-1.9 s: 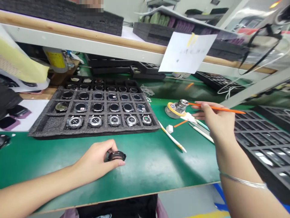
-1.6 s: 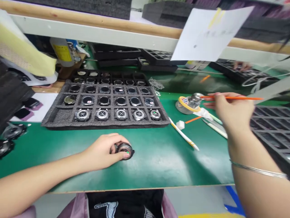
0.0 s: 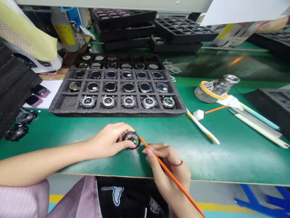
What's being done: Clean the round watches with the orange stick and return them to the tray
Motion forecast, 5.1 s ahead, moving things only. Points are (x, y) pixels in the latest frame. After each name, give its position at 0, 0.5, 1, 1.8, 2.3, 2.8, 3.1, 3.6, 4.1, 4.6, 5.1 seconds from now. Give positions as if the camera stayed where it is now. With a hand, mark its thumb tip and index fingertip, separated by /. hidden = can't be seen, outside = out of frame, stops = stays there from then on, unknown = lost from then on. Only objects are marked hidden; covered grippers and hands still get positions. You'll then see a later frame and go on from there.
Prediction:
long orange stick: (173, 178) (186, 179) (178, 172) (167, 176) (170, 184) (165, 185) (165, 184) (176, 188) (282, 89) outside (178, 155)
left hand: (135, 144)/(134, 139) (138, 150)/(141, 143) (140, 150)/(139, 145) (137, 148)/(139, 144) (138, 146)/(137, 143) (138, 144)/(136, 141) (139, 144)/(136, 140) (139, 145)/(137, 140) (137, 147)/(140, 141) (136, 151)/(140, 139) (137, 152)/(139, 144)
right hand: (148, 152)/(150, 161) (152, 151)/(153, 153) (150, 150)/(151, 157) (151, 157)/(151, 164) (150, 158)/(152, 165) (149, 157)/(150, 166) (149, 156)/(150, 165) (152, 158)/(154, 165) (268, 76)/(245, 79) (243, 75)/(230, 87) (143, 142)/(146, 149)

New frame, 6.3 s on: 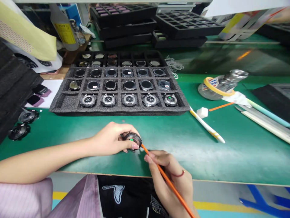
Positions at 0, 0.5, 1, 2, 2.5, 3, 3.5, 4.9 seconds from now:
long orange stick: (170, 184) (169, 171) (168, 182) (178, 176) (174, 175) (172, 188) outside (182, 177)
right hand: (148, 153)/(151, 161) (146, 150)/(148, 159) (147, 150)/(148, 159) (148, 146)/(150, 154) (149, 151)/(151, 159) (148, 156)/(149, 165) (261, 74)/(244, 79) (149, 148)/(153, 157)

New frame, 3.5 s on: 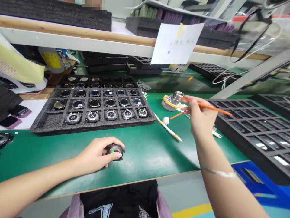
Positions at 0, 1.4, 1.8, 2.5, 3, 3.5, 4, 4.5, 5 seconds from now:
long orange stick: (206, 106) (154, 172) (150, 167) (152, 170) (149, 175) (155, 175) (157, 177) (152, 170) (147, 179)
left hand: (121, 154)/(123, 150) (124, 157)/(122, 152) (123, 156)/(122, 151) (123, 155)/(120, 150) (123, 154)/(121, 150) (123, 154)/(120, 150) (121, 152)/(125, 143) (125, 159)/(122, 150) (124, 156)/(120, 150)
right hand: (187, 97)/(181, 99) (130, 155)/(134, 161) (128, 156)/(131, 161) (130, 155)/(131, 162) (129, 155)/(131, 162) (130, 154)/(132, 161) (133, 159)/(134, 164) (129, 157)/(129, 158) (130, 161)/(131, 165)

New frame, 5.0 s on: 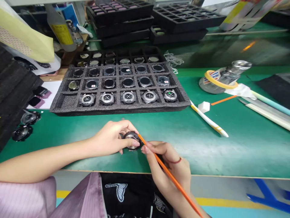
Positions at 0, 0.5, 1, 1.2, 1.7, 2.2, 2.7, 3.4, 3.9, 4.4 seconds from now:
long orange stick: (170, 176) (171, 178) (176, 180) (173, 187) (200, 178) (175, 173) (178, 179) (176, 170) (176, 173) (177, 170)
right hand: (148, 151)/(150, 156) (150, 153)/(150, 160) (149, 152)/(150, 160) (149, 152)/(150, 160) (160, 152)/(160, 154) (149, 149)/(150, 154) stops

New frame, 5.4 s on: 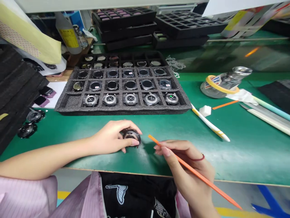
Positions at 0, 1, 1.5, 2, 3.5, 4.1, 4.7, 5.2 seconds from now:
round black watch: (132, 138) (132, 138) (132, 138) (133, 139) (132, 134) (131, 131) (131, 132) (135, 138)
long orange stick: (195, 172) (182, 150) (174, 153) (171, 181) (174, 182) (159, 181) (161, 185) (209, 127)
white and yellow toothbrush: (210, 124) (210, 124) (210, 124) (210, 124) (210, 124) (210, 124) (210, 124) (198, 118)
left hand: (140, 144)/(141, 136) (140, 145)/(140, 136) (140, 144)/(139, 135) (140, 144)/(139, 135) (143, 133)/(140, 132) (143, 129)/(136, 130) (141, 130)/(136, 129) (141, 145)/(140, 131)
right hand: (159, 146)/(159, 146) (147, 137)/(149, 143) (147, 142)/(150, 148) (148, 150)/(149, 154) (150, 152)/(151, 155) (142, 155)/(140, 159) (139, 157)/(137, 160) (197, 118)/(201, 119)

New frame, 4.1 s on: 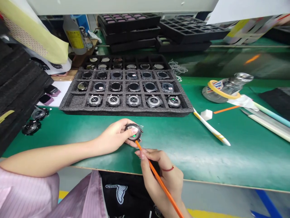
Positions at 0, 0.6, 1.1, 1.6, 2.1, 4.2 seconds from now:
round black watch: (134, 132) (133, 132) (137, 139) stops
long orange stick: (160, 182) (162, 185) (210, 131) (184, 174) (223, 178) (223, 188)
white and yellow toothbrush: (212, 129) (212, 129) (199, 121) (156, 142) (188, 146) (189, 159)
left hand: (146, 130)/(138, 130) (144, 130)/(138, 130) (143, 146)/(143, 132) (143, 146)/(142, 137) (142, 145)/(137, 139) (145, 141)/(140, 135)
right hand: (144, 155)/(142, 159) (141, 157)/(139, 160) (199, 121)/(202, 122) (177, 152)/(162, 139) (194, 160)/(181, 146) (198, 170)/(195, 164)

